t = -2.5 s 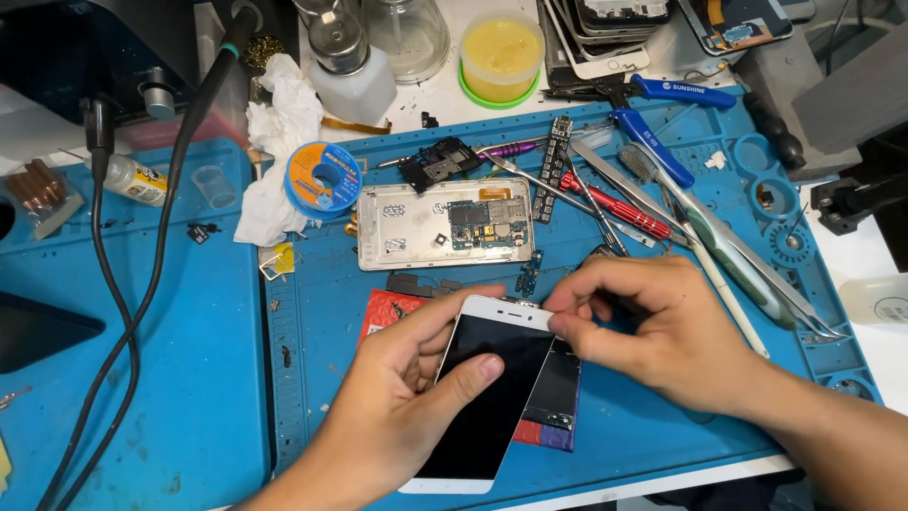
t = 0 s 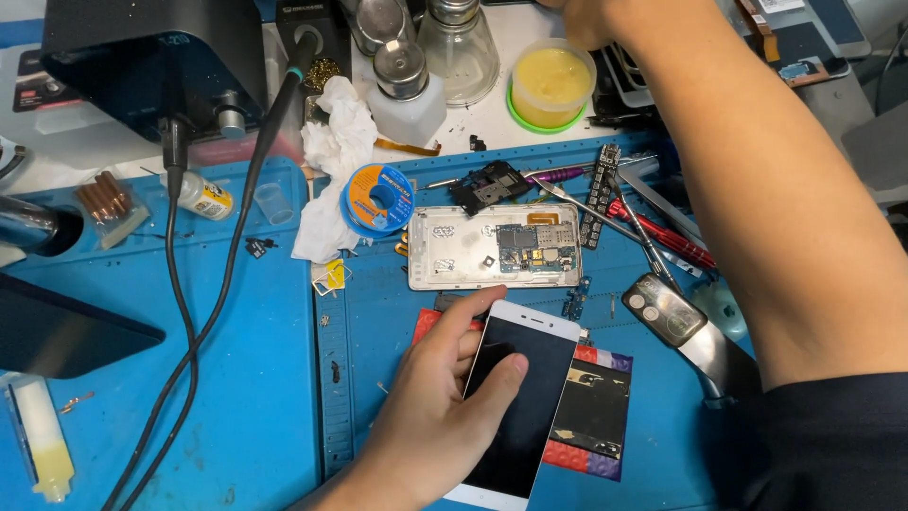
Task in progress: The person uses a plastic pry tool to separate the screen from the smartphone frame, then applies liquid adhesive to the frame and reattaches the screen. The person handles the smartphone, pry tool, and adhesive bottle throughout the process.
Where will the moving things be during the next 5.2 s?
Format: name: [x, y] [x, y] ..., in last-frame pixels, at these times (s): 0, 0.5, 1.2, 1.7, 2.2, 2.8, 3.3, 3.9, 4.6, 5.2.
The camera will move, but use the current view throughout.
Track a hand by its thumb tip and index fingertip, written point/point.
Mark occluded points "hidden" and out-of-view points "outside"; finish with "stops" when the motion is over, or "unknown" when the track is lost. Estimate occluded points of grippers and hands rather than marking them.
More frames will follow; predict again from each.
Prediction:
white smartphone with black screen: [514, 406] [510, 407] [500, 417] [502, 411] [505, 377] [524, 437] [535, 449] [550, 456] [547, 455] [537, 457]
flat curved pry tool with black label: [690, 335] [690, 335] [690, 335] [690, 335] [665, 323] [711, 268] [794, 362] [790, 379] [767, 457] [776, 374]
left hand: [519, 354]/[510, 285] [518, 357]/[512, 287] [501, 366]/[509, 309] [490, 356]/[496, 309] [462, 325]/[466, 275] [542, 420]/[527, 335] [560, 439]/[539, 377] [576, 451]/[558, 384] [572, 467]/[525, 386] [560, 424]/[543, 411]

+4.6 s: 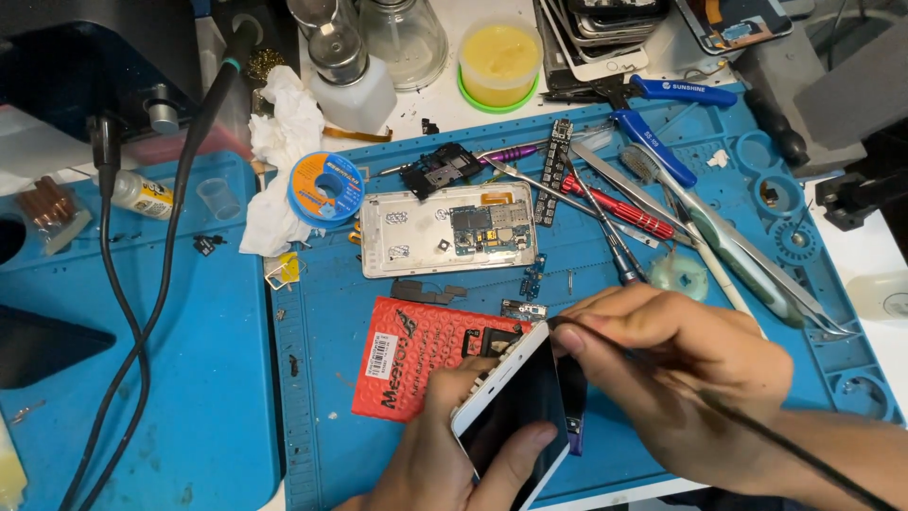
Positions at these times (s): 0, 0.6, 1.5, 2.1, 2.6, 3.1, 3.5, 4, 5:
white smartphone with black screen: [514, 426] [496, 425] [476, 437] [462, 443] [457, 430] [455, 425] [473, 426] [470, 434] [465, 444]
flat curved pry tool with black label: [717, 407] [721, 324] [714, 309] [626, 263] [633, 261] [655, 256] [678, 280] [678, 278] [624, 273]
left hand: [537, 435]/[492, 360] [517, 391]/[503, 380] [520, 396]/[518, 361] [521, 411]/[522, 373] [507, 393]/[527, 348] [501, 373]/[513, 329] [509, 375]/[505, 348] [510, 384]/[517, 353] [525, 404]/[540, 379]
right hand: [567, 342]/[597, 348] [568, 335]/[578, 324] [573, 344]/[572, 321] [561, 369]/[548, 357] [578, 345]/[567, 345] [569, 326]/[561, 321] [567, 328]/[567, 307] [565, 342]/[557, 328] [569, 378]/[555, 365]

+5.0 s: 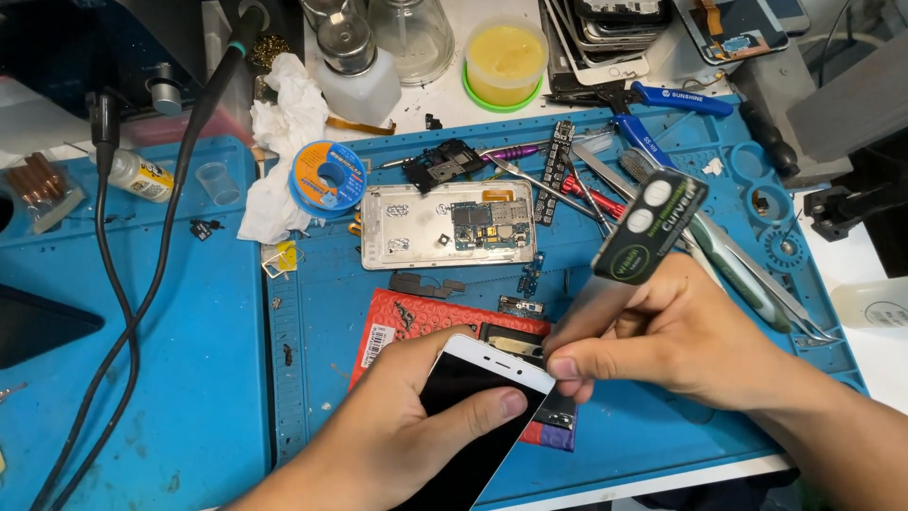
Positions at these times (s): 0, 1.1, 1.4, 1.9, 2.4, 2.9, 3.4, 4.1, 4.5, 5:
white smartphone with black screen: [461, 433] [454, 423] [453, 422] [455, 425] [454, 423] [451, 418] [457, 418] [468, 421] [489, 442] [494, 443]
flat curved pry tool with black label: [624, 267] [593, 246] [585, 245] [575, 254] [574, 252] [569, 251] [547, 234] [654, 218] [649, 277] [647, 298]
left hand: [522, 394]/[536, 371] [511, 383]/[535, 352] [510, 382]/[529, 349] [513, 383]/[528, 354] [508, 383]/[525, 357] [507, 378]/[520, 353] [510, 377]/[523, 345] [517, 383]/[528, 341] [531, 421]/[554, 382] [533, 420]/[546, 384]
right hand: [566, 370]/[551, 358] [573, 323]/[538, 307] [590, 288]/[562, 259] [627, 226]/[609, 142] [712, 179]/[686, 166] [619, 252]/[667, 175] [564, 323]/[532, 274] [592, 291]/[590, 294] [563, 355]/[555, 342] [546, 358]/[543, 342]

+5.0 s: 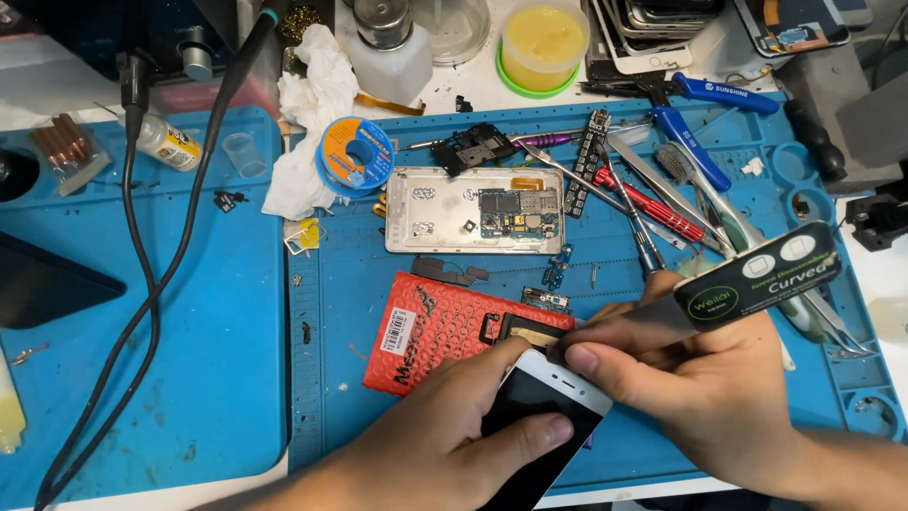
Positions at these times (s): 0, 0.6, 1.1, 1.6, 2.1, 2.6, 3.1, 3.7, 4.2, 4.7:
white smartphone with black screen: [522, 440] [524, 439] [527, 446] [512, 438] [501, 431] [503, 437] [474, 397] [403, 343] [389, 328] [366, 318]
flat curved pry tool with black label: [691, 301] [694, 315] [700, 349] [694, 298] [678, 298] [658, 290] [674, 290] [599, 259] [539, 290] [500, 301]
left hand: [567, 419]/[576, 382] [570, 417]/[578, 378] [567, 434]/[576, 386] [558, 427]/[568, 395] [542, 402]/[570, 394] [544, 406]/[560, 400] [522, 377]/[526, 348] [487, 315]/[477, 275] [438, 308]/[468, 275] [428, 313]/[455, 273]
right hand: [578, 356]/[575, 339] [575, 357]/[580, 338] [571, 364]/[643, 369] [596, 363]/[583, 349] [575, 359]/[573, 343] [571, 369]/[557, 360] [616, 335]/[571, 323] [588, 340]/[590, 267] [561, 301]/[516, 276] [514, 302]/[512, 294]

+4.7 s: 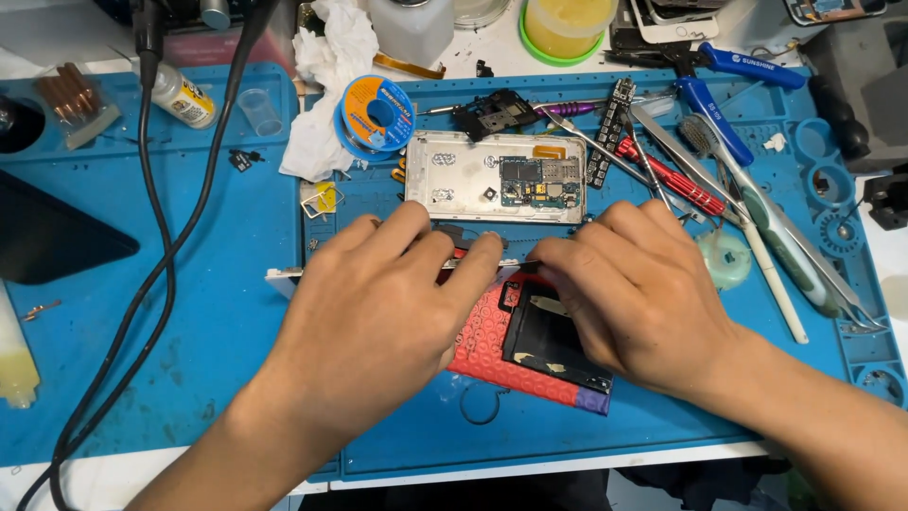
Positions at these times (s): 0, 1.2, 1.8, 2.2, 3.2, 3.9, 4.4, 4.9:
white smartphone with black screen: [394, 278] [403, 278] [408, 281] [408, 279] [450, 288] [422, 278] [403, 285] [414, 314]
flat curved pry tool with black label: [531, 264] [546, 263] [544, 272] [541, 271] [694, 245] [606, 222] [570, 211] [577, 226]
translucent squeeze bottle with needle nozzle: [895, 297] [895, 297] [895, 297] [895, 297] [895, 297] outside [897, 277] [689, 183]
left hand: [457, 275]/[485, 235] [465, 269]/[491, 242] [470, 271]/[492, 260] [469, 276]/[495, 252] [522, 265]/[532, 234] [484, 274]/[521, 218] [480, 325]/[494, 211] [497, 346]/[505, 218]
right hand: [546, 264]/[543, 257] [543, 270]/[545, 208] [591, 273]/[591, 290] [577, 270]/[590, 290] [714, 269]/[704, 197] [903, 297]/outside [817, 304]/[904, 216] [682, 193]/[699, 138]

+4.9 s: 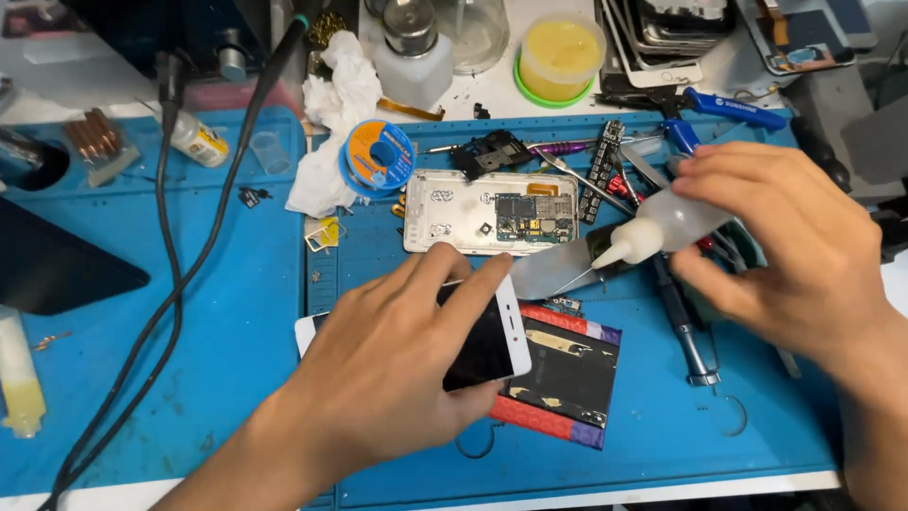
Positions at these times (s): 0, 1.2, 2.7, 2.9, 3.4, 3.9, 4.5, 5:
white smartphone with black screen: [414, 348] [437, 363] [411, 327] [409, 322] [414, 324] [416, 328] [412, 341] [417, 348]
flat curved pry tool with black label: [570, 264] [604, 287] [607, 265] [605, 275] [572, 321] [568, 329] stops
translucent squeeze bottle with needle nozzle: [678, 223] [673, 234] [895, 318] stops
left hand: [494, 380]/[502, 256] [509, 401]/[524, 277] [484, 373]/[519, 256] [476, 367]/[521, 256] [469, 361]/[526, 287] [467, 351]/[527, 293] [470, 395]/[524, 293] [469, 388]/[520, 285]
right hand: [669, 235]/[683, 185] [663, 226]/[680, 200] [836, 367]/[880, 334] [654, 313]/[654, 242] [560, 313]/[558, 335] [554, 318]/[572, 347] [549, 319]/[559, 347] [549, 315]/[560, 346]

